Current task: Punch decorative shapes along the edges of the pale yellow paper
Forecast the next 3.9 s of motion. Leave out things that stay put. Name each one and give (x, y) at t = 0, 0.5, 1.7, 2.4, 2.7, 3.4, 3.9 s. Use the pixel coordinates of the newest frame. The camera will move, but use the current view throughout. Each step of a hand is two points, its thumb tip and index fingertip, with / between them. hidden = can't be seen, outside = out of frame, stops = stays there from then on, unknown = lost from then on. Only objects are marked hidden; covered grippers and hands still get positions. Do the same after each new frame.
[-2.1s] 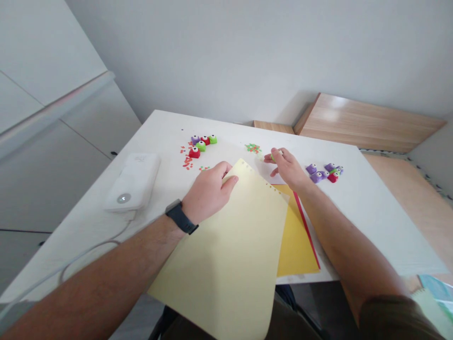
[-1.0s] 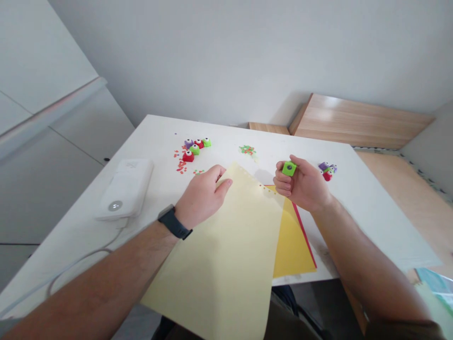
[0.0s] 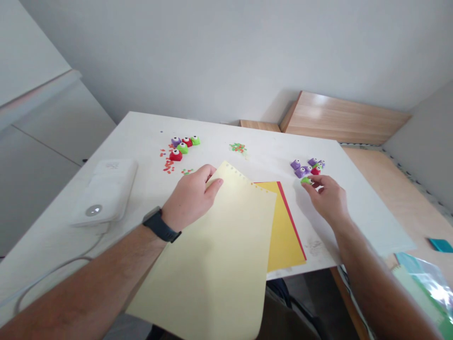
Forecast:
pale yellow paper sheet: (212, 249) (212, 250) (221, 255) (221, 257) (221, 255) (219, 236) (216, 232)
green craft punch: (306, 181) (316, 179) stops
green craft punch: (195, 141) (195, 141) (195, 141) (221, 132) (263, 163) (274, 167) (274, 172)
left hand: (221, 180)/(216, 184) (221, 181)/(216, 184) (223, 186)/(221, 187) (224, 186)/(223, 186) (223, 185)/(221, 187) (218, 175)/(214, 178) (215, 172)/(211, 174)
right hand: (303, 184)/(306, 180) (314, 179)/(317, 176) (202, 145)/(202, 134) (222, 135)/(227, 130) (259, 166)/(259, 157) (274, 167)/(271, 162) (273, 175)/(269, 168)

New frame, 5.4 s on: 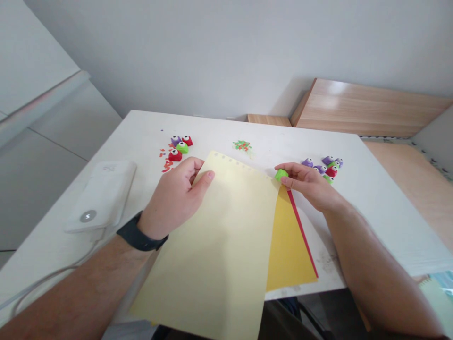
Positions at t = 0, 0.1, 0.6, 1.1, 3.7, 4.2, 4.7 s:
right hand: (281, 178)/(276, 169) (281, 177)/(276, 169) (280, 178)/(275, 169) (280, 180)/(275, 171) (276, 185)/(273, 177) stops

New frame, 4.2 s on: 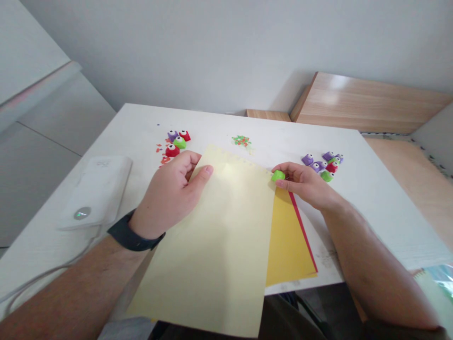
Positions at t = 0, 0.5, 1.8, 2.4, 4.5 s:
pale yellow paper sheet: (210, 238) (209, 238) hidden (211, 234) (227, 229)
green craft punch: (278, 177) (278, 178) (278, 176) (283, 173) (280, 166)
right hand: (276, 183)/(272, 174) (274, 184)/(271, 175) (275, 184)/(272, 173) (279, 179)/(277, 169) (285, 163)/(282, 165)

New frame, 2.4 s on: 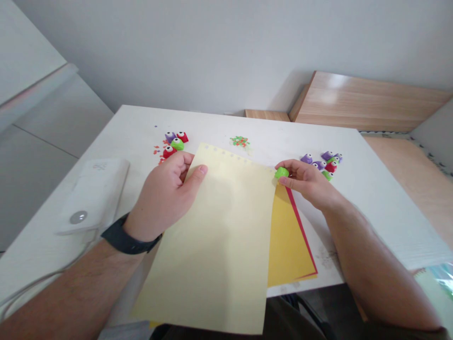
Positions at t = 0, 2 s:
pale yellow paper sheet: (210, 236) (225, 231)
right hand: (278, 179)/(275, 170) (283, 164)/(281, 165)

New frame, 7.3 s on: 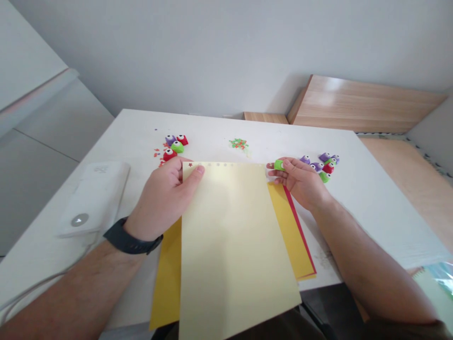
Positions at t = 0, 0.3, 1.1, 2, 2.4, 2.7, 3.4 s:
green craft punch: (279, 164) (278, 165) (257, 160) (279, 167) stops
right hand: (282, 161)/(280, 165) (282, 162)/(279, 164) (250, 159)/(257, 160) (280, 164)/(280, 166) (278, 166)/(277, 169) stops

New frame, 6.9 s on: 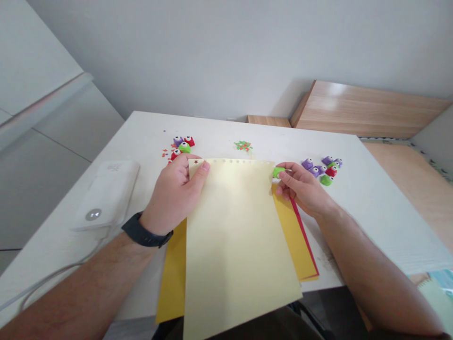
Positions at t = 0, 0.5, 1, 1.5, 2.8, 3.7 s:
right hand: (280, 172)/(278, 169) (278, 174)/(277, 169) (275, 177)/(277, 171) (272, 184)/(275, 176) (275, 177)/(274, 172) (273, 175)/(276, 173)

